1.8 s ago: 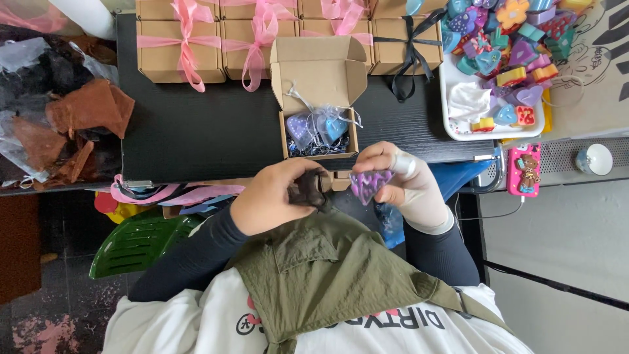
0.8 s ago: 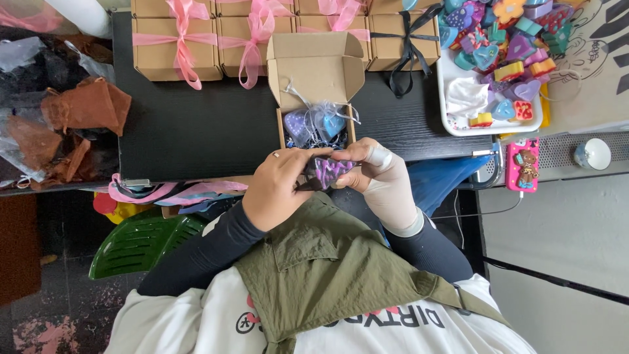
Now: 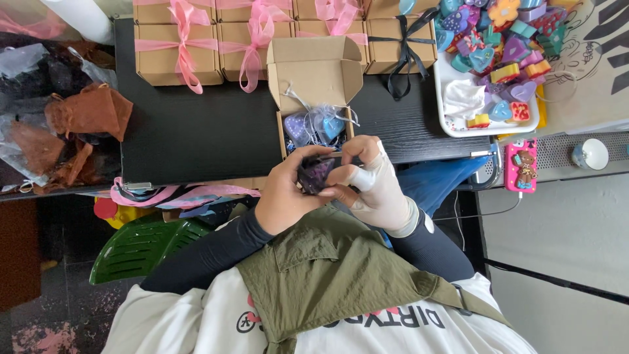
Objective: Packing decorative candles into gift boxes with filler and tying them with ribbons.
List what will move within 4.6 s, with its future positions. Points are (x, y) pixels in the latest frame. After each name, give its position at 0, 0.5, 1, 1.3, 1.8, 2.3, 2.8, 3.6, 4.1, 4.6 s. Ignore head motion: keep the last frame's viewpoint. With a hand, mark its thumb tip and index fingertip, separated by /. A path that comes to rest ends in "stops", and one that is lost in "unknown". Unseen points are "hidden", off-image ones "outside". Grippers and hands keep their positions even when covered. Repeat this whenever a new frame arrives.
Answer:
black organza pouch: (316, 175) (323, 195) (305, 182) (300, 189) (288, 188) (314, 172) (329, 131) (313, 145) (314, 138) (319, 146)
left hand: (336, 195)/(327, 150) (315, 184)/(339, 174) (311, 172)/(308, 161) (294, 159)/(307, 163) (266, 142)/(276, 149) (295, 147)/(296, 146) (298, 161)/(291, 155) (302, 166)/(296, 163) (321, 151)/(316, 144) (315, 154)/(317, 145)
right hand: (324, 194)/(334, 181) (336, 208)/(345, 194) (326, 191)/(333, 182) (324, 199)/(329, 172) (328, 224)/(343, 213) (307, 190)/(312, 164) (334, 139)/(349, 110) (308, 140)/(316, 124) (323, 170)/(328, 155) (341, 141)/(357, 110)

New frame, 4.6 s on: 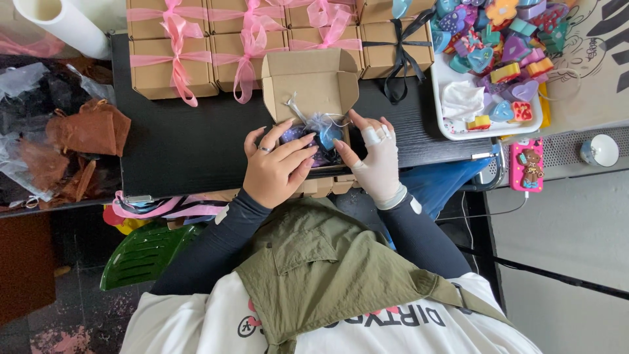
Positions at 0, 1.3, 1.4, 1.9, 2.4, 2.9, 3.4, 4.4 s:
small cardboard gift box: (312, 115) (313, 146) (314, 152) (312, 167) (315, 176) (313, 175) (304, 174) (285, 126)
left hand: (310, 158)/(313, 148) (312, 179)/(251, 114) (309, 183)/(264, 118) (296, 182)/(272, 134) (305, 199)/(288, 161) (305, 196)/(258, 136) (289, 187)/(290, 179) (118, 216)/(105, 221)
right hand: (337, 144)/(352, 113) (363, 160)/(352, 98) (355, 178)/(352, 108) (332, 214)/(344, 125) (346, 194)/(345, 153) (340, 187)/(375, 128) (327, 192)/(337, 180) (305, 154)/(299, 126)

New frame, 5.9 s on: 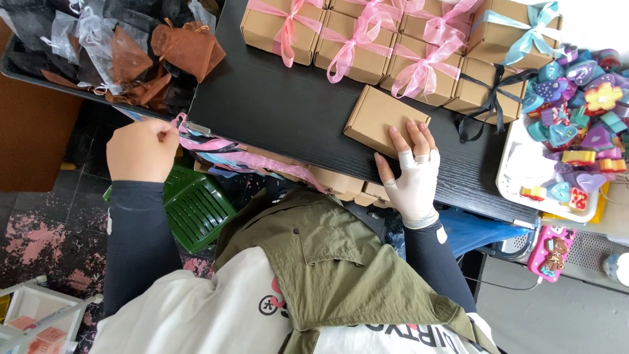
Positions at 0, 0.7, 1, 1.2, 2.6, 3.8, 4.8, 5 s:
small cardboard gift box: (385, 122) (388, 122) (390, 122) (390, 123) (406, 132) (403, 148) (357, 170) (357, 167)
black ribbon: hidden (180, 138) (197, 156) (240, 161) (400, 175) hidden (402, 194) (418, 196)
left hand: (176, 127)/(168, 130) (161, 147)/(151, 149) (194, 184)/(187, 180) (237, 174)/(232, 168) (299, 152)/(307, 129) (355, 176)/(367, 167) (348, 155)/(345, 118) (356, 156)/(337, 108)
right hand: (378, 157)/(392, 129) (379, 158)/(394, 129) (381, 158)/(395, 130) (381, 160)/(399, 131) (505, 208)/(518, 206) (404, 178)/(434, 139) (429, 174)/(419, 185) (450, 172)/(441, 190)

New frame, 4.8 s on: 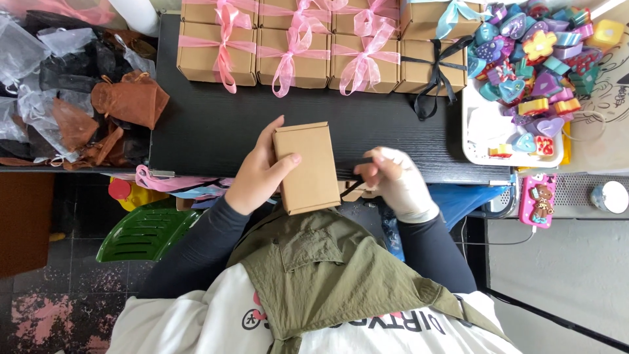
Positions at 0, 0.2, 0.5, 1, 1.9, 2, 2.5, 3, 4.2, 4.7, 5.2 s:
small cardboard gift box: (307, 167) (310, 164) (318, 156) (325, 151) (325, 157) (323, 156) (320, 157) (325, 152) (346, 156) (353, 155) (349, 171)
black ribbon: (356, 180) (371, 178) (383, 179) (348, 166) (418, 149) (423, 148) (429, 159) (345, 165) (336, 161) (344, 156) (341, 170)
left hand: (292, 156)/(285, 120) (304, 154)/(278, 113) (311, 149)/(276, 98) (340, 172)/(324, 77) (342, 196)/(376, 144) (342, 196)/(372, 148) (342, 193)/(355, 146) (357, 165)/(365, 134) (332, 144)/(329, 106) (327, 144)/(322, 109) (318, 154)/(314, 112)
right hand: (376, 154)/(370, 167) (393, 147)/(390, 167) (404, 149)/(399, 164) (346, 177)/(369, 129) (468, 125)/(444, 126) (474, 122)/(449, 123) (500, 143)/(513, 104) (329, 236)/(312, 225) (354, 125)/(365, 129) (380, 157)/(384, 165) (372, 187)/(376, 200)

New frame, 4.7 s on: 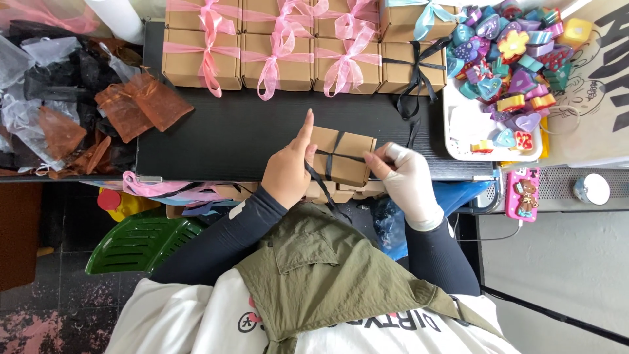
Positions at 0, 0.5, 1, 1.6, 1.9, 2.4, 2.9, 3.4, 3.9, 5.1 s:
small cardboard gift box: (340, 156) (338, 172) (337, 175) (350, 178) (361, 154) (382, 131) (385, 133) (383, 139) (328, 160) (316, 149)
black ribbon: (331, 157) (330, 172) (330, 176) (354, 178) (349, 144) (373, 114) (375, 112) (374, 119) (330, 166) (329, 150)
brown organza pouch: (162, 103) (162, 103) (162, 103) (162, 103) (162, 103) (162, 103) (128, 106) (112, 93) (131, 98) (131, 98)
brown organza pouch: (124, 112) (124, 112) (124, 112) (124, 112) (124, 112) (124, 112) (91, 111) (83, 97) (107, 105) (107, 105)
left hand: (315, 146)/(308, 112) (306, 156)/(300, 115) (308, 153)/(303, 116) (298, 170)/(299, 169) (306, 193)/(321, 193) (278, 179)/(282, 166) (186, 124)/(152, 103) (135, 83)/(118, 90) (291, 161)/(291, 122) (311, 145)/(287, 109)
right hand: (366, 157)/(371, 165) (361, 187)/(365, 200) (364, 195)/(355, 208) (389, 183)/(373, 192) (382, 171)/(359, 170) (391, 155)/(368, 153) (392, 157)/(371, 158) (391, 167)/(371, 165) (370, 171)/(350, 166) (353, 130)/(335, 146)

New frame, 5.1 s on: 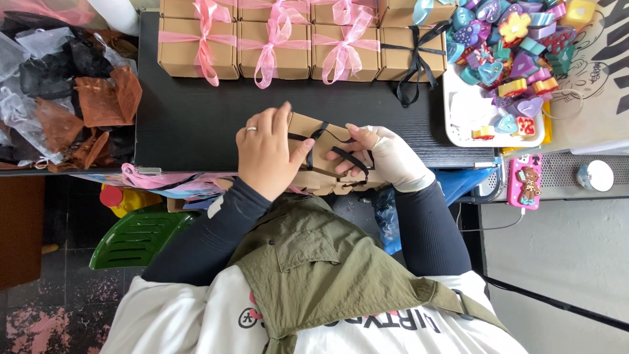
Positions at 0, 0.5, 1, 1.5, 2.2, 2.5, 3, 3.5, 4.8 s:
small cardboard gift box: (316, 145) (314, 143) (312, 149) (322, 150) (326, 157) (329, 155) (335, 146) (335, 139) (321, 136)
black ribbon: (329, 146) (344, 154) (299, 126) (318, 140) (339, 124) (338, 125) (338, 123) (346, 152) (323, 134)
left hand: (311, 141)/(286, 105) (336, 178)/(331, 148) (227, 55)/(229, 50) (314, 147)/(304, 137) (324, 144)/(314, 145) (322, 138)/(313, 143) (327, 141)/(321, 141) (327, 132)/(320, 133) (305, 151)/(288, 157)
right hand: (354, 124)/(336, 141) (356, 128)/(341, 143) (356, 131)/(337, 149) (353, 136)/(333, 152) (366, 116)/(386, 105) (334, 162)/(335, 153) (328, 154)/(337, 147) (405, 234)/(411, 235) (336, 134)/(344, 115)

